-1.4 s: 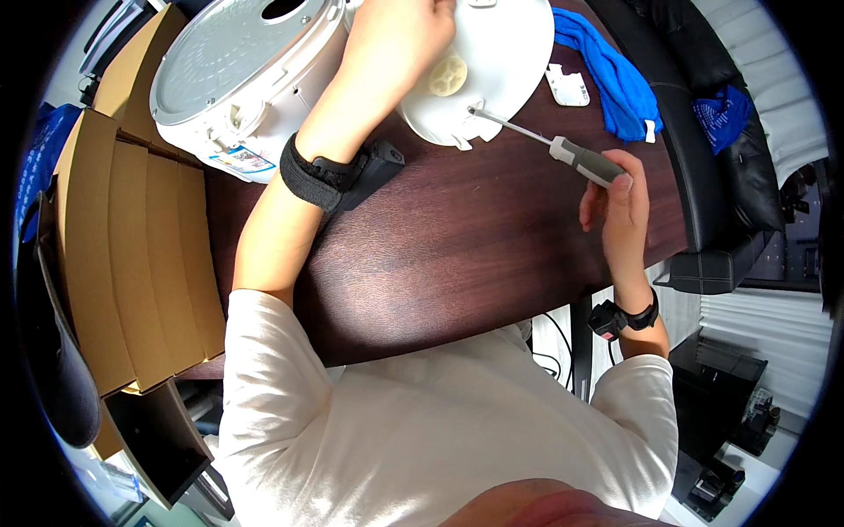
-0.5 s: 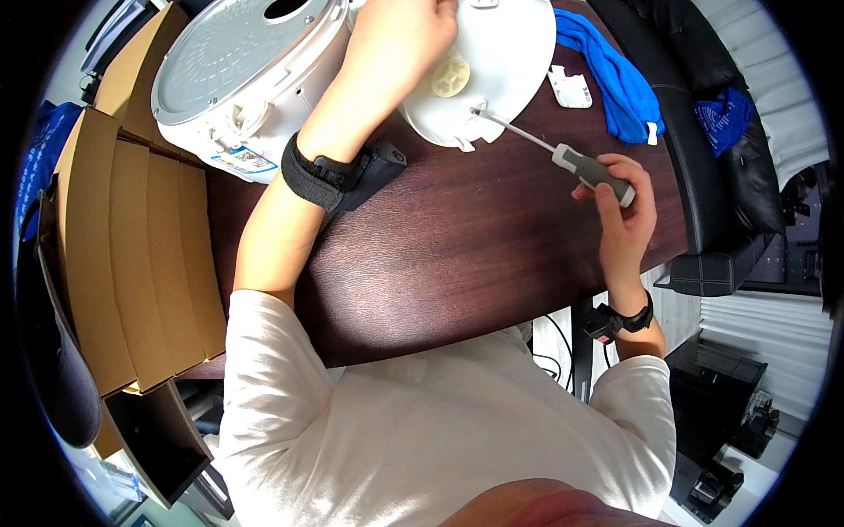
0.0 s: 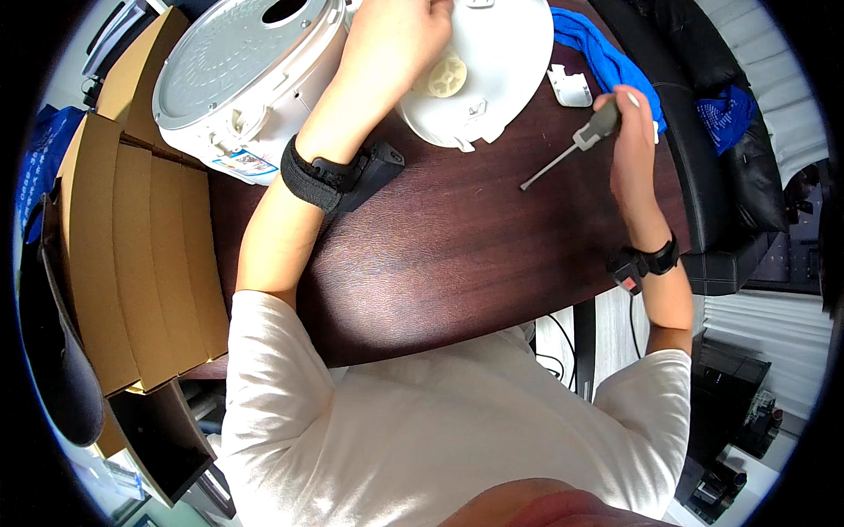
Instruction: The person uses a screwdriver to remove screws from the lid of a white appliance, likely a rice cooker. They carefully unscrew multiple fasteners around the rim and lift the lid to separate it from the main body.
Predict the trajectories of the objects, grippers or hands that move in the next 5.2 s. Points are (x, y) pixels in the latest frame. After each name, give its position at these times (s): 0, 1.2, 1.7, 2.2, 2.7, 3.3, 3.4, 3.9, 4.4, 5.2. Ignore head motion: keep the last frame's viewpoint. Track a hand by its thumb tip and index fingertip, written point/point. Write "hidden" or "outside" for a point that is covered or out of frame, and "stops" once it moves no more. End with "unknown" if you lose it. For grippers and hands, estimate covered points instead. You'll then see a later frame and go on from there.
gray-handled screwdriver: (587, 136) (501, 121) (541, 157) (540, 148) (578, 76) (591, 90) (595, 97) (536, 121) (577, 161) (601, 121)
round white plastic cooker lid: (481, 59) (485, 57) (483, 61) (481, 61) (482, 60) (479, 61) (480, 62) (484, 98) (476, 120) (476, 125)
small round cream steam valve: (446, 75) (446, 76) (449, 77) (444, 76) (445, 76) (445, 79) (447, 78) (464, 116) (457, 142) (568, 114)
small metal screw: (522, 187) hidden (512, 162) hidden hidden hidden hidden hidden hidden hidden
left hand: outside (447, 2)/outside outside (445, 1)/outside (444, 1)/outside (444, 1)/outside (445, 1)/outside (447, 67)/(444, 53) (418, 121)/(418, 107) (419, 124)/(414, 105)
right hand: (620, 92)/(611, 85) (481, 120)/(488, 120) (519, 164)/(529, 156) (525, 154)/(532, 153) (559, 79)/(565, 90) (568, 94)/(579, 109) (569, 96)/(578, 111) (500, 130)/(522, 103) (446, 161)/(459, 127) (564, 122)/(568, 108)

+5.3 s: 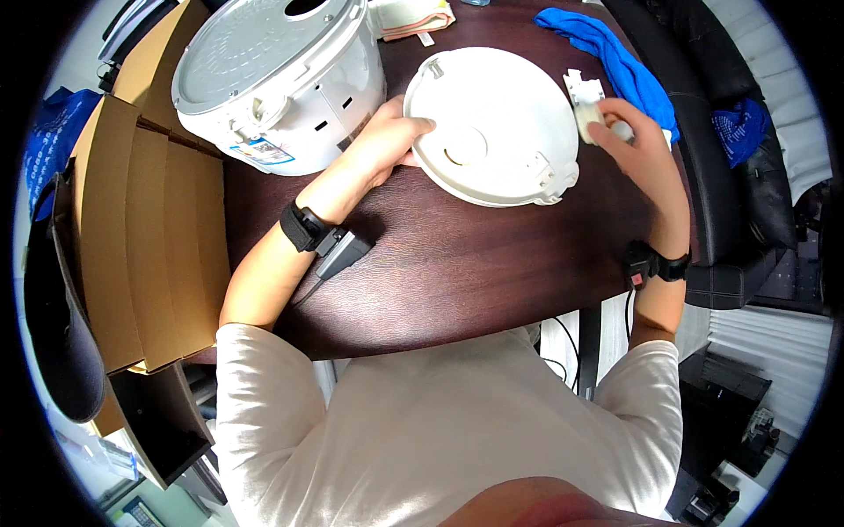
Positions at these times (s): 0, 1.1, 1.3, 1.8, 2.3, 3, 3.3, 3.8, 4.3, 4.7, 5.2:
gray-handled screwdriver: (621, 130) (585, 99) (583, 98) (582, 98) (584, 73) (607, 106) (613, 143) (613, 155) (602, 155) (584, 146) (561, 45)
round white plastic cooker lid: (492, 126) (489, 127) (487, 127) (490, 128) (489, 128) (489, 127) (490, 126) (490, 128) (489, 125) (487, 114) (482, 111)
small round cream steam valve: (588, 121) (584, 151) (584, 151) (584, 151) (584, 151) (584, 151) (584, 151) (584, 151) (584, 151) hidden hidden
left hand: (434, 122)/(429, 103) (430, 125)/(426, 107) (430, 124)/(425, 106) (431, 125)/(425, 104) (431, 125)/(425, 106) (433, 124)/(424, 107) (441, 119)/(407, 73) (462, 211)/(470, 140) (469, 213)/(478, 145) (461, 192)/(489, 132) (443, 173)/(483, 129)
right hand: (588, 128)/(593, 117) (571, 102)/(579, 99) (572, 101)/(577, 97) (575, 103)/(575, 97) (572, 80)/(575, 76) (591, 112)/(594, 100) (605, 147)/(608, 128) (610, 164)/(617, 143) (592, 168)/(604, 140) (568, 157)/(581, 133) (544, 59)/(563, 53)

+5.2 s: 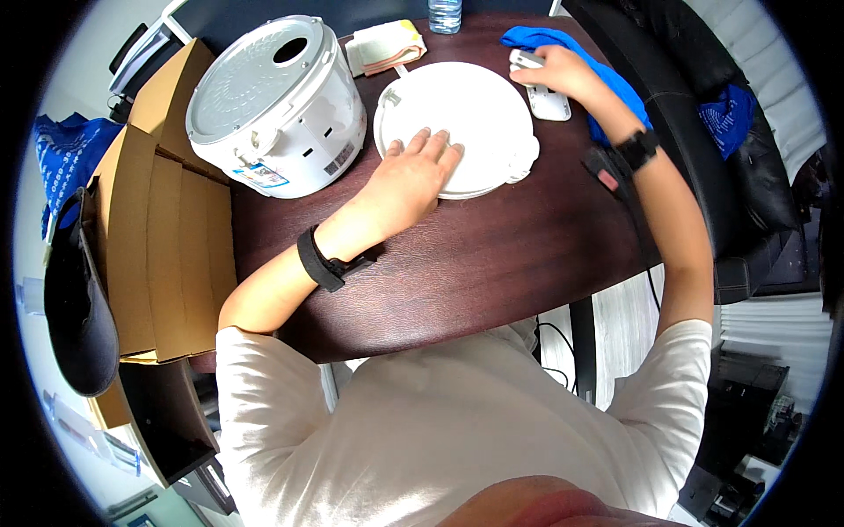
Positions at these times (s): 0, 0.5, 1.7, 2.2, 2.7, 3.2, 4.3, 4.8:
gray-handled screwdriver: (530, 61) (501, 36) (508, 9) (388, 15) (418, 45) (444, 74) (476, 106) (495, 128)
round white plastic cooker lid: (454, 129) (455, 90) (458, 58) stops
white rice cooker body with metal inner lid: (277, 108) (277, 108) (277, 108) (275, 112) (299, 101) (324, 105) (309, 106) (309, 104)
left hand: (426, 188)/(458, 145) (457, 148)/(477, 110) (197, 103)/(164, 107) (206, 139)/(197, 112) (228, 153)/(197, 86) (277, 125)/(289, 44) (334, 114)/(327, 43) (332, 99)/(343, 38)
right hand: (514, 76)/(534, 68) (491, 49)/(516, 53) outside (417, 9)/(407, 11) (382, 37)/(364, 43) (445, 66)/(430, 59) (494, 101)/(483, 96) (509, 146)/(494, 119)

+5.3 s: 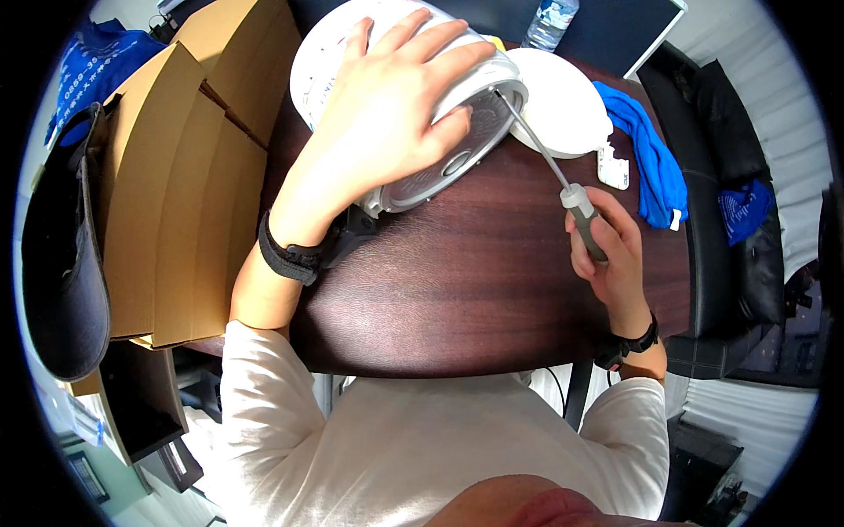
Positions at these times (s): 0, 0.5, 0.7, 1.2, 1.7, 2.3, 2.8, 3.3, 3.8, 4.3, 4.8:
gray-handled screwdriver: (575, 199) (573, 201) (571, 202) (583, 194) (603, 175) (564, 187) (609, 156) (560, 205) (619, 155) (629, 143) (574, 184)
right hand: (597, 220)/(572, 192) (597, 219)/(570, 193) (597, 220)/(568, 194) (598, 212)/(572, 200) (606, 199)/(612, 170) (572, 190)/(556, 214) (607, 173)/(622, 156) (580, 203)/(553, 242) (616, 169)/(635, 157) (627, 161)/(651, 140) (590, 174)/(569, 212)

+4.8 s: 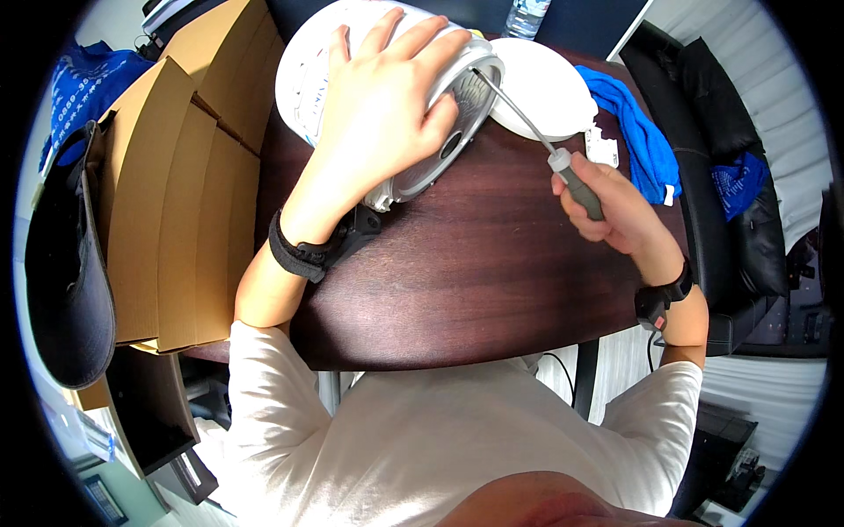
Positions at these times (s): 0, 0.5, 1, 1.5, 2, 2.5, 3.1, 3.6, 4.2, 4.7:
gray-handled screwdriver: (561, 162) (557, 168) (606, 126) (600, 130) (577, 146) (600, 118) (578, 136) (591, 121) (580, 154) (557, 158)
right hand: (575, 151)/(558, 191) (571, 163)/(556, 207) (619, 132)/(627, 116) (651, 134)/(624, 130) (607, 155)/(589, 188) (611, 150)/(636, 118) (608, 144)/(586, 157) (604, 141)/(622, 118) (613, 159)/(586, 190) (588, 159)/(566, 196)

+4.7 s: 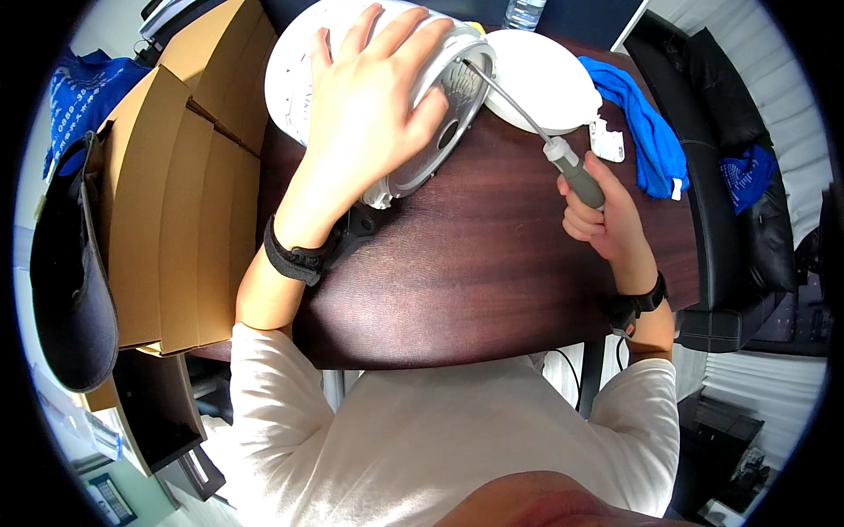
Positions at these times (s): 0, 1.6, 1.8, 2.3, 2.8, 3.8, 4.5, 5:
gray-handled screwdriver: (558, 152) (595, 115) (590, 128) (545, 163) (561, 124) (558, 158) (543, 183) (569, 128)
right hand: (590, 152)/(568, 192) (611, 136)/(629, 129) (617, 130)/(608, 151) (555, 177)/(554, 207) (558, 142)/(579, 137) (576, 163)/(556, 196) (563, 181)/(540, 243) (566, 147)/(589, 137)

